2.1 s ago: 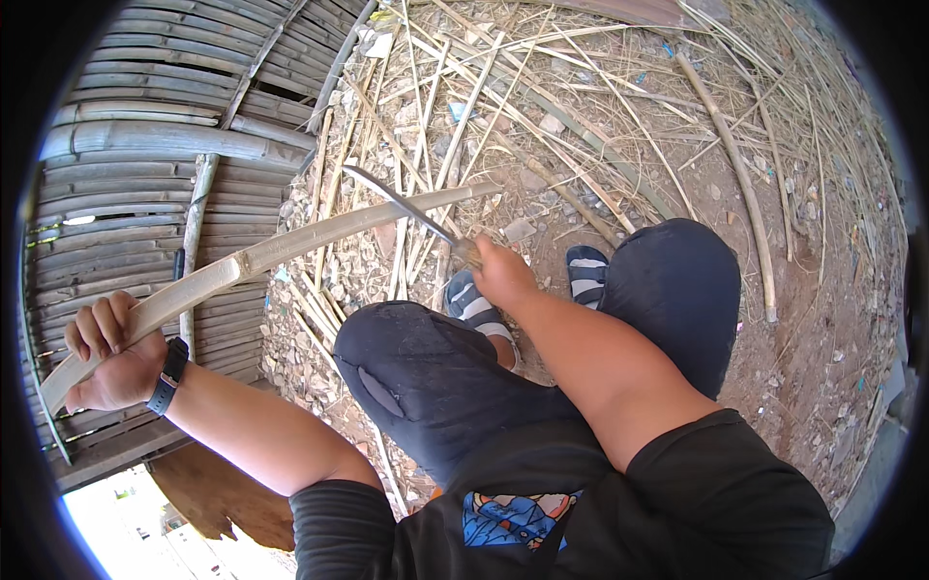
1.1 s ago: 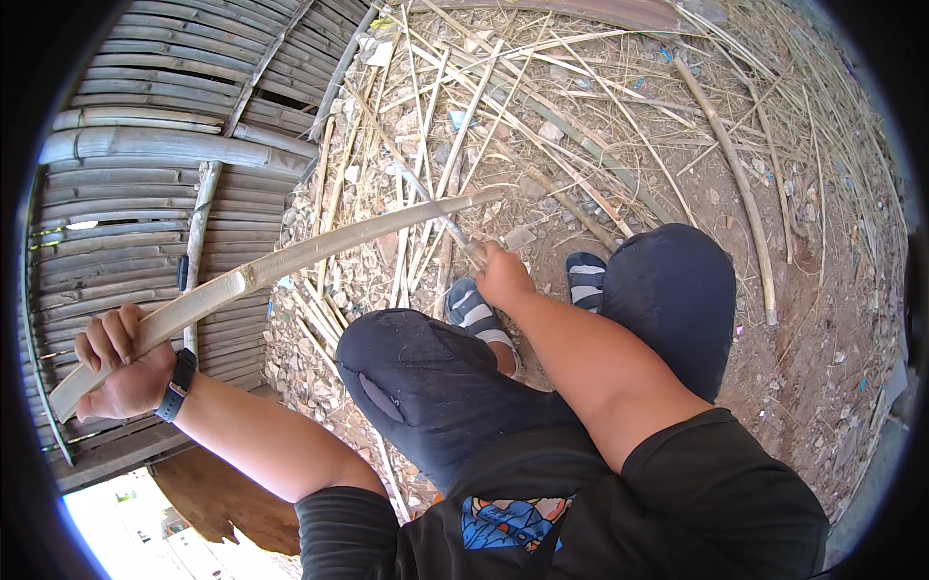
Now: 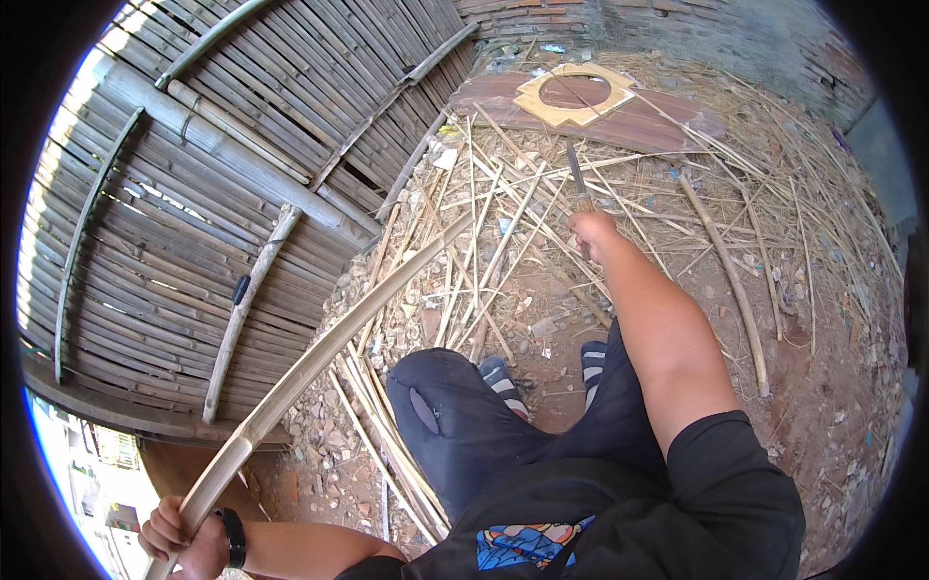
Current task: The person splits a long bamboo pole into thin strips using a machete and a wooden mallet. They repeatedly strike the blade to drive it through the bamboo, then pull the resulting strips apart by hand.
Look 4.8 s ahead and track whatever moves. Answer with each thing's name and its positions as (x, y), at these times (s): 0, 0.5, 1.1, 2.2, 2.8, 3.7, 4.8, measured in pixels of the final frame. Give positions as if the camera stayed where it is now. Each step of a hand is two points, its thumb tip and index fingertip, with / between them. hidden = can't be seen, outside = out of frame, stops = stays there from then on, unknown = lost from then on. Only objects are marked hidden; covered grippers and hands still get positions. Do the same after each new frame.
long split bamboo strip: (298, 380) (409, 276) (402, 204) (389, 214) (371, 234) (356, 258) (356, 265)
machete with wooden handle: (579, 186) (593, 138) (522, 153) (423, 223) (416, 242) (503, 302) (436, 281)
left hand: (165, 578)/(168, 549) (184, 341)/(246, 292) (203, 181)/(265, 131) (140, 215)/(232, 162) (139, 243)/(210, 197) (130, 257)/(182, 229) (126, 280)/(178, 249)
right hand: (571, 225)/(577, 224) (584, 190)/(594, 188) (537, 226)/(544, 209) (466, 293)/(472, 274) (455, 307)/(460, 295) (504, 330)/(511, 320) (476, 331)/(479, 313)

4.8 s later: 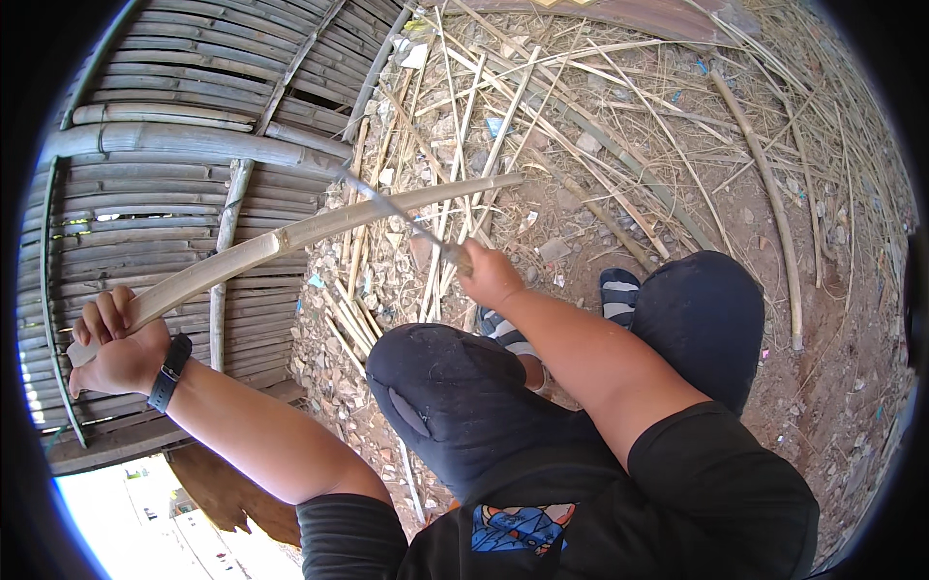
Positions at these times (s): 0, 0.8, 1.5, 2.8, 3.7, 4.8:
machete with wooden handle: (405, 217) (405, 189) (301, 233) (507, 212) (290, 235) (340, 224)
left hand: (69, 396)/(89, 336) (78, 403)/(98, 357) (75, 402)/(94, 352) (77, 397)/(98, 339) (61, 373)/(86, 310) (71, 358)/(93, 299)
right hand: (464, 273)/(465, 249) (446, 254)/(451, 243) (401, 280)/(404, 260) (502, 265)/(512, 254) (392, 284)/(397, 262) (409, 287)/(417, 269)

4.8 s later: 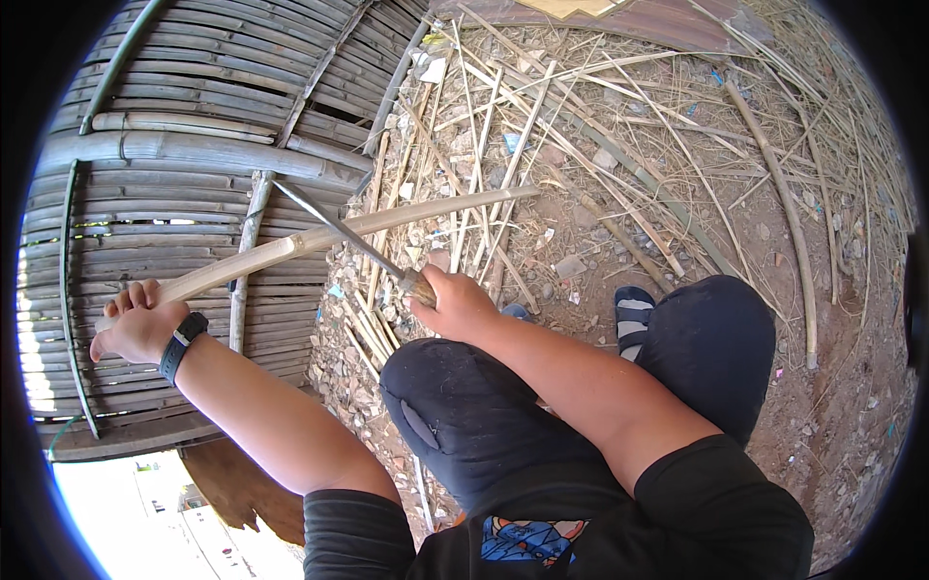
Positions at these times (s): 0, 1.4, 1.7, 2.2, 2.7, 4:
long split bamboo strip: (305, 242) (303, 260) (302, 256) (290, 276) (299, 264) (315, 254)
machete with wooden handle: (357, 241) (363, 223) (362, 214) (307, 248) (321, 236) (483, 209)
left hand: (92, 358)/(116, 305) (98, 395)/(120, 357) (98, 389)/(118, 368) (101, 417)/(125, 395) (101, 413)/(123, 385) (96, 407)/(118, 360)
right hand: (423, 304)/(432, 286) (433, 275)/(437, 255) (437, 279)/(427, 238) (406, 297)/(397, 268) (408, 300)/(406, 270) (489, 273)/(496, 263)

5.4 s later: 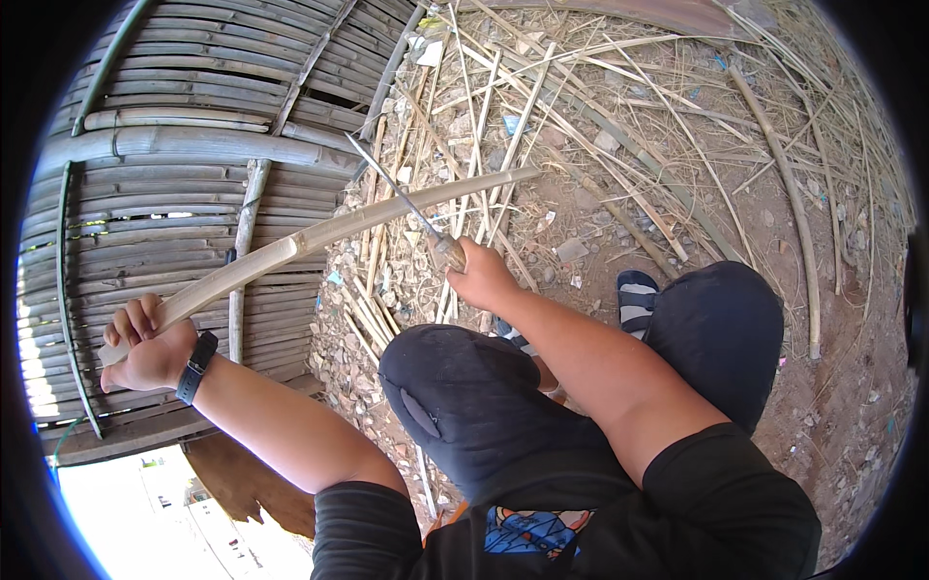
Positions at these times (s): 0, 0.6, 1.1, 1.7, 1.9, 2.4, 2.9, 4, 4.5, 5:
long split bamboo strip: (305, 241) (304, 235) (299, 237) (305, 237) (306, 247) (309, 258) (310, 254) (314, 252) (302, 281) (297, 279)
machete with wooden handle: (409, 204) (389, 205) (347, 236) (464, 205) (420, 212) (459, 214) (446, 210) (496, 203) (489, 210) (465, 228)
left hand: (99, 388)/(117, 336) (87, 382)/(107, 323) (82, 380)/(106, 319) (90, 375)/(115, 322) (103, 383)/(125, 333) (116, 398)/(133, 346) (110, 401)/(127, 347) (111, 405)/(129, 353) (95, 444)/(113, 408) (111, 408)/(129, 381)
right hand: (454, 272)/(460, 247) (432, 277)/(436, 246) (425, 290)/(428, 266) (476, 271)/(482, 259) (469, 273)/(472, 258) (491, 272)/(499, 258) (477, 272)/(485, 260) (513, 268)/(520, 259) (506, 271)/(515, 258) (508, 287)/(514, 271)

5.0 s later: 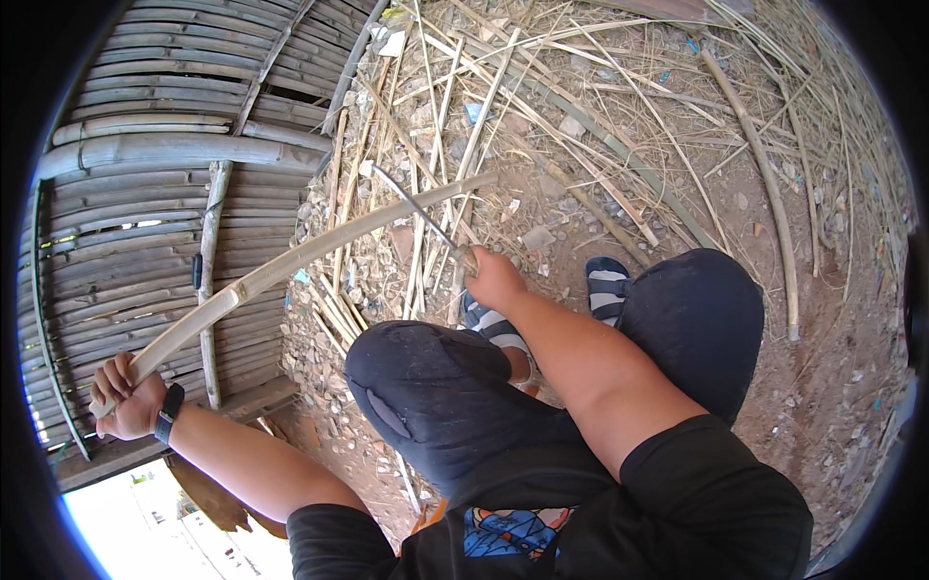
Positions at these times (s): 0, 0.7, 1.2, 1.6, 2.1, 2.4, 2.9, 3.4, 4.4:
long split bamboo strip: (258, 281) (267, 284) (269, 286) (266, 293) (263, 288) (258, 281) (251, 272) (237, 247) (246, 262)
machete with wooden handle: (427, 219) (468, 222) (470, 224) (390, 236) (380, 229) (304, 246) (277, 251) (269, 240) (319, 203)
left hand: (91, 429)/(104, 400) (106, 430)/(120, 398) (112, 432)/(123, 393) (110, 441)/(121, 397) (95, 450)/(104, 400) (80, 452)/(89, 397) (68, 443)/(75, 385) (52, 398)/(64, 355) (65, 421)/(82, 415)
right hand: (473, 278)/(479, 260) (485, 272)/(488, 259) (483, 272)/(490, 261) (443, 285)/(445, 267) (424, 287)/(427, 272) (379, 296)/(381, 275) (365, 301)/(365, 277) (365, 286)/(362, 260) (401, 266)/(393, 249)

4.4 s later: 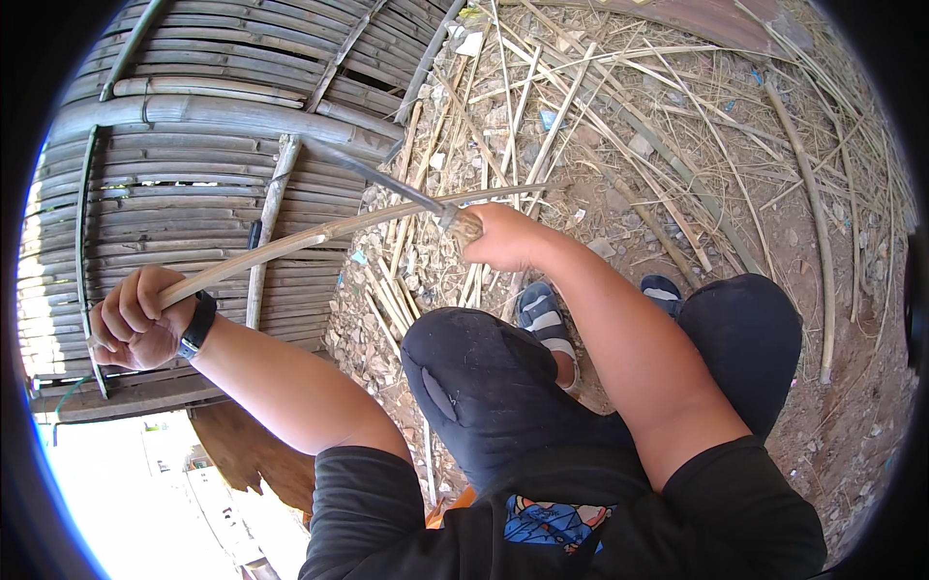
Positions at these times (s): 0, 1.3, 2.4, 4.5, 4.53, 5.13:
long split bamboo strip: (322, 232) (322, 237) (323, 241) (328, 260) (329, 259) (327, 237)
machete with wooden handle: (398, 188) (424, 200) (466, 207) (379, 244) (394, 246) (506, 218)
left hand: (99, 353)/(120, 351) (105, 361)/(130, 343) (110, 365)/(133, 335) (121, 393)/(141, 347) (119, 392)/(140, 345) (95, 367)/(123, 315)
right hand: (471, 259)/(463, 242) (476, 266)/(476, 247) (494, 271)/(500, 259) (463, 292)/(465, 274) (469, 292)/(472, 275) (510, 271)/(515, 259)

